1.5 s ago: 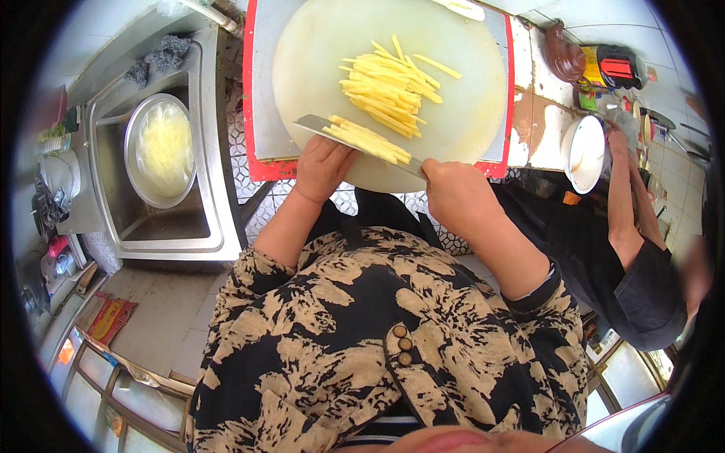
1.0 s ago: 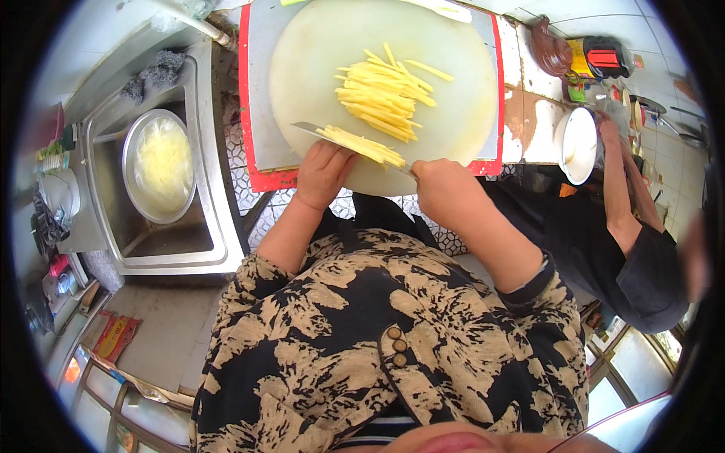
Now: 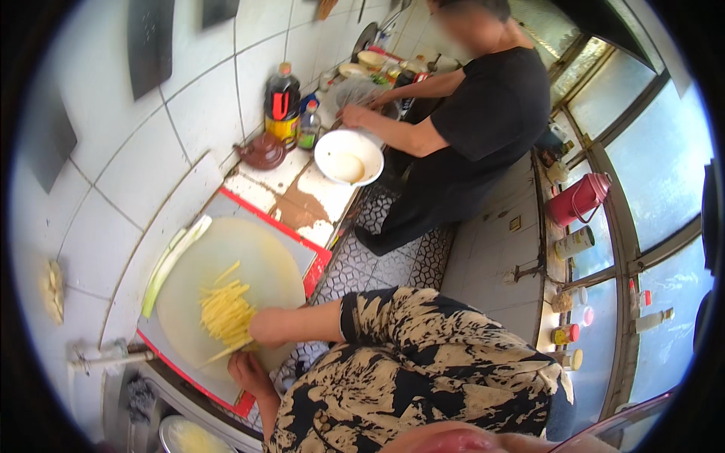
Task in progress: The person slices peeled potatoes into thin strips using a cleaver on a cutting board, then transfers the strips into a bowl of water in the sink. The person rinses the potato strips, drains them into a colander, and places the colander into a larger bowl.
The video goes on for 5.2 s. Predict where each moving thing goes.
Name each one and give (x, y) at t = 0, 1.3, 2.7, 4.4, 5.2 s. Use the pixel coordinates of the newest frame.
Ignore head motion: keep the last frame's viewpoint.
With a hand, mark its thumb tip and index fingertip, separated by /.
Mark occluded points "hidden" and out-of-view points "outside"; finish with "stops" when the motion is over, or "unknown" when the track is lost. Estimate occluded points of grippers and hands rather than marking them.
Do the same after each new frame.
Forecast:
cleaver with wooden handle: (232, 349) (238, 344) (230, 346) (230, 351) (217, 341)
right hand: (269, 338)/(269, 338) (272, 335)/(270, 333) (265, 331)/(266, 327) (262, 337)/(263, 333) (254, 333)/(248, 327)

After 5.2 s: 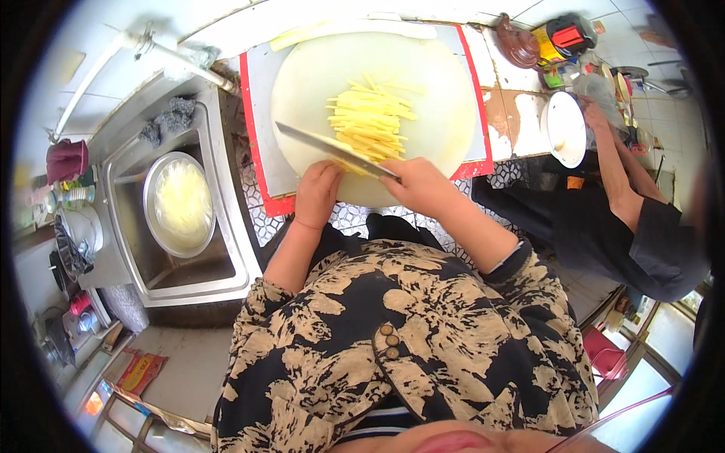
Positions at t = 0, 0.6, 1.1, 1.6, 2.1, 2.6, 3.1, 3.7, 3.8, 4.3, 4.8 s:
cleaver with wooden handle: (331, 148) (380, 123) (397, 169) (439, 96) (359, 105) (372, 94) (308, 82) (164, 190) (169, 190) (258, 122) (467, 174)
pile of potato strips: (369, 120) (369, 120) (369, 120) (369, 120) (324, 112) (335, 79) (272, 69) (170, 198) (180, 204) stops
left hand: (337, 173)/(337, 168) (414, 131)/(421, 113) (337, 100)/(339, 88) (350, 182)/(316, 166) (352, 110)/(292, 104) (365, 90)/(320, 66) (299, 83)/(242, 75) (170, 183)/(161, 184) (175, 180)/(160, 182) (187, 178)/(172, 168) (355, 83)/(351, 56)
right hand: (384, 179)/(380, 167) (445, 168)/(421, 150) (474, 204)/(457, 187) (456, 135)/(457, 138) (388, 152)/(390, 153) (388, 151)/(388, 147) (337, 146)/(333, 140) (191, 211)/(198, 209) (194, 216)/(199, 215) (308, 186)/(303, 167) (465, 232)/(466, 228)

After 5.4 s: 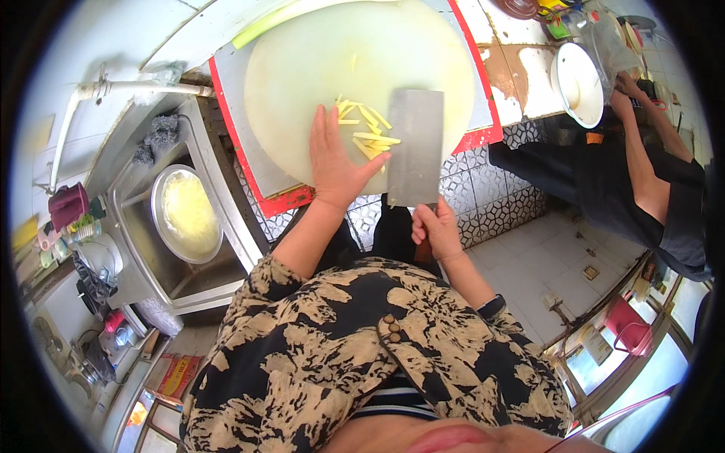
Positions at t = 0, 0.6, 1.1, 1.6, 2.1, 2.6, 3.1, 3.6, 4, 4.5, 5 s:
cleaver with wooden handle: (415, 147) (299, 131) (239, 179) (343, 78) (496, 59) (405, 40) (219, 216) (333, 68) (423, 21) stops
left hand: (380, 153)/(332, 108) (309, 127)/(257, 115) (201, 180)/(185, 184) (249, 175)/(235, 165) (406, 34)/(397, 31) (226, 132)/(218, 135) (266, 240)/(224, 199) (227, 258)/(213, 253) (257, 257)/(241, 249) (238, 267)/(223, 259) (200, 257)/(192, 246)
right hand: (418, 206)/(417, 199) (330, 188)/(325, 177) (275, 205)/(274, 201) (387, 141)/(384, 136) (509, 113)/(507, 109) (460, 103)/(447, 85) (271, 183)/(251, 203) (408, 107)/(378, 97) (459, 70)/(453, 53) (310, 173)/(294, 158) (239, 248)/(233, 230)

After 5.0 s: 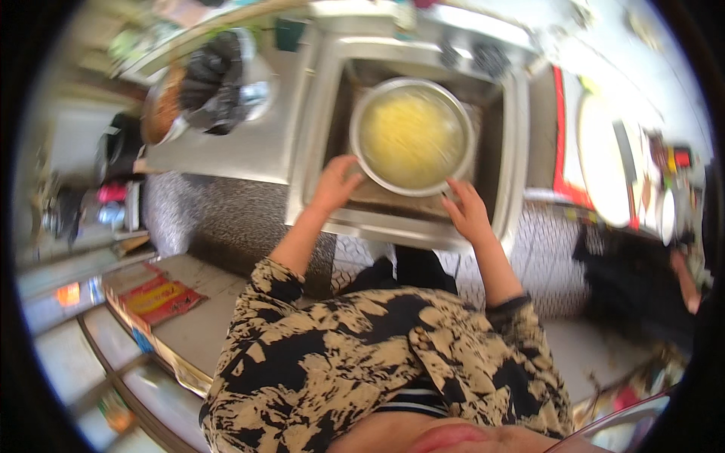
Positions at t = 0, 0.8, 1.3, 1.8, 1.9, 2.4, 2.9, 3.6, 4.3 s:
pile of potato strips: (409, 136) (413, 138) (410, 152) (416, 131) (414, 134) (415, 136) (414, 133) (425, 129) (425, 129)
left hand: (358, 177)/(357, 160) (410, 135)/(404, 119) (401, 138)/(393, 140) (400, 139)/(405, 117) (399, 130)/(399, 107) (394, 136)/(390, 118) (404, 146)/(400, 132) (383, 148)/(387, 139) (563, 170)/(572, 160)
right hand: (445, 201)/(450, 181) (420, 130)/(430, 133) (428, 148)/(430, 156) (426, 146)/(429, 122) (432, 138)/(442, 118) (434, 153)/(448, 142) (412, 153)/(424, 143) (474, 184)/(481, 169) (553, 248)/(556, 244)

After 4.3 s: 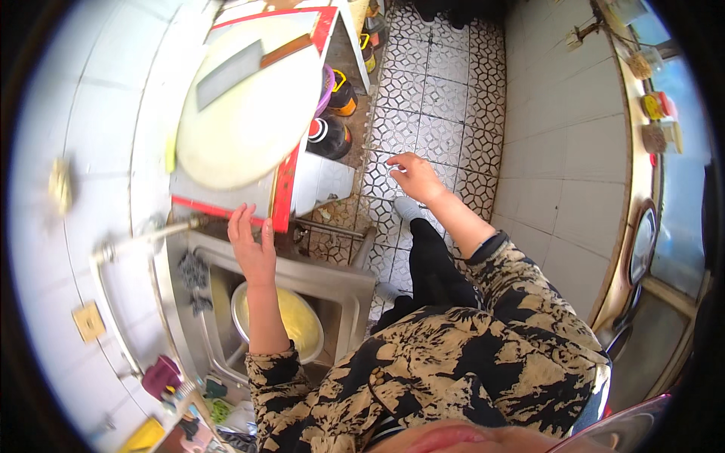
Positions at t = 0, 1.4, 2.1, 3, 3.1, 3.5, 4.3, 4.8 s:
pile of potato strips: (289, 320) (289, 320) (289, 320) (289, 320) (267, 310) (252, 353) (285, 391) (297, 365)
large steel bowl: (279, 323) (279, 323) (279, 323) (281, 294) (281, 294) (263, 332) (294, 380) (305, 364)
blue plastic colander: hidden (383, 81) (242, 94) (243, 80) stops
left hand: (266, 223)/(252, 209) (285, 184)/(265, 185) (306, 322)/(293, 318) (297, 329)/(303, 329) (297, 329)/(302, 329) (282, 364)/(284, 361) (315, 405)/(314, 403) (313, 405)/(313, 402)
right hand: (388, 172)/(385, 163) (419, 97)/(426, 89) (297, 60)/(308, 61) (257, 249)/(264, 241) (257, 249)/(264, 242) (234, 272)/(241, 271) (261, 344)/(266, 340) (278, 104)/(295, 103)

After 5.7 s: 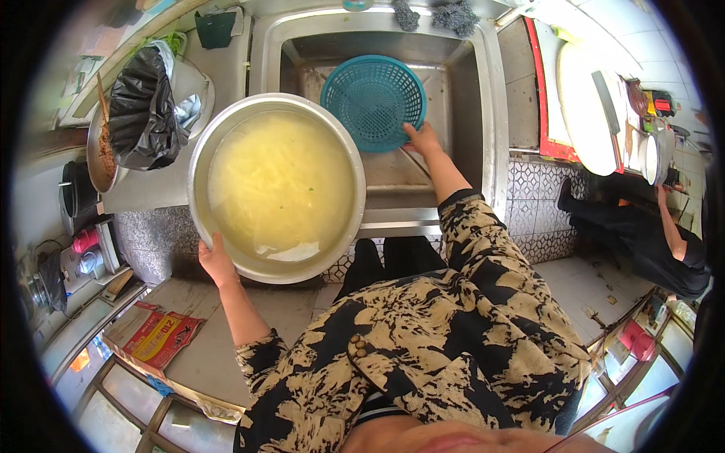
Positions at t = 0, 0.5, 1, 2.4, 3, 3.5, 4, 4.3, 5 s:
pile of potato strips: (280, 183) (279, 182) (312, 168) (393, 84) (393, 84) (393, 84) (393, 84) (384, 94) (435, 121)
large steel bowl: (278, 188) (275, 189) (315, 176) (363, 117) (346, 145) (335, 143) (264, 196) (240, 205) (246, 184)
blue plastic colander: (373, 103) (384, 92) (384, 92) (384, 92) (384, 92) (384, 92) (376, 102) (378, 102) (422, 103)
left hand: (216, 232)/(217, 228) (217, 229)/(216, 224) (224, 193)/(225, 188) (285, 23)/(285, 34) (250, 122)/(245, 126) (259, 205)/(252, 206) (258, 278)/(253, 271) (254, 288)/(250, 281) (246, 260)/(243, 255)
right hand: (405, 123)/(415, 122) (336, 129)/(350, 134) (398, 137)/(396, 152) (402, 152)/(393, 158) (412, 151)/(406, 157) (408, 133)/(407, 114) (399, 132)/(401, 131) (404, 131)/(407, 126) (461, 145)/(458, 136)

